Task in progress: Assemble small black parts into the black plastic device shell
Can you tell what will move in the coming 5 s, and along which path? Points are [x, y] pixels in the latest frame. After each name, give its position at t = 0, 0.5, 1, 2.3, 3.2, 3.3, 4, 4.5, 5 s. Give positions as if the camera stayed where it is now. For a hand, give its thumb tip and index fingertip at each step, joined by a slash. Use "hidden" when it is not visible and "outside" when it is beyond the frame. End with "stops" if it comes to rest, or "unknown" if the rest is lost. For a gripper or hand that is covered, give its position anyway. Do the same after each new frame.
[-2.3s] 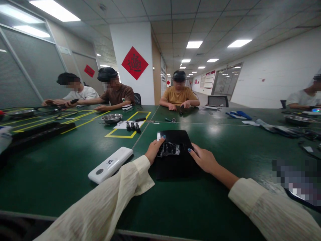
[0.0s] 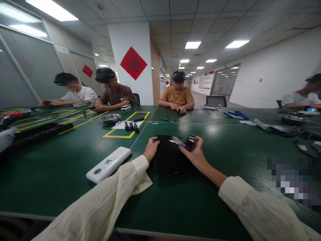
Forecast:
small black hinge bracket: [186, 143] [187, 141] [173, 142] [186, 142] [182, 140] [180, 140] [177, 141] stops
left hand: [159, 142]/[158, 137] [161, 142]/[160, 140] [162, 142]/[162, 140] [161, 142]/[164, 142] [161, 142]/[164, 143] [161, 142]/[164, 143] [161, 143]/[162, 141] [160, 146]/[160, 140] [166, 148]/[169, 144]
right hand: [182, 147]/[192, 138] [184, 145]/[192, 131] [182, 149]/[183, 139] [196, 136]/[191, 135] [187, 143]/[186, 134] [184, 146]/[182, 136] [192, 150]/[189, 145] [194, 150]/[189, 148] [190, 144]/[181, 139]

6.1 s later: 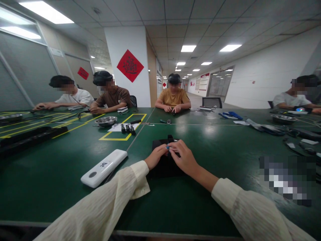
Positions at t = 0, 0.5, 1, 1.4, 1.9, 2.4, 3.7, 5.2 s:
black plastic device shell: [171, 161] [170, 158] [171, 159] [171, 159] [171, 156] [173, 149] [170, 145] [166, 147]
small black hinge bracket: [171, 142] [171, 143] [171, 143] [172, 143] [175, 141] [185, 141] [181, 147] [177, 150]
left hand: [169, 148]/[168, 153] [157, 140]/[157, 145] [150, 145]/[150, 147] [154, 147]/[151, 152] [153, 145]/[153, 150] [152, 139]/[152, 147] [162, 144]/[162, 150] [163, 145]/[162, 150]
right hand: [173, 151]/[168, 145] [204, 128]/[205, 128] [181, 133]/[179, 131] [173, 137]/[168, 137] [175, 139]/[171, 137] [192, 136]/[188, 133] [180, 142]/[177, 140] [178, 144]/[176, 143]

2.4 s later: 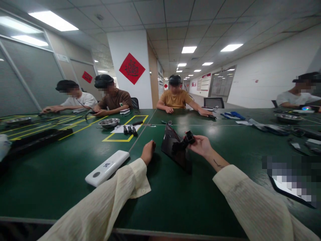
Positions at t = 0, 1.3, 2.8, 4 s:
black plastic device shell: [175, 149] [171, 145] [167, 148] [167, 149]
small black hinge bracket: [186, 141] [182, 147] [178, 150] [177, 151]
left hand: [154, 140]/[154, 147] [164, 145]/[163, 150] [164, 146]/[163, 150] [163, 145]/[160, 155]
right hand: [193, 136]/[188, 134] [181, 142]/[178, 140] [179, 145]/[177, 143] [177, 147]/[176, 146]

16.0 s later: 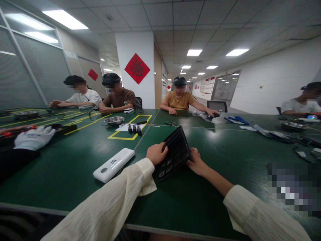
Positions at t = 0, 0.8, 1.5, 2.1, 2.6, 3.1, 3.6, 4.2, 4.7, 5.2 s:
right hand: [182, 158]/[180, 153] [179, 165]/[180, 156] [179, 164]/[179, 156] [179, 164]/[179, 157] [179, 164]/[179, 157] [179, 164]/[179, 157] [179, 164]/[179, 155] [180, 165]/[180, 154] [178, 165]/[180, 152] [183, 155]/[184, 145]

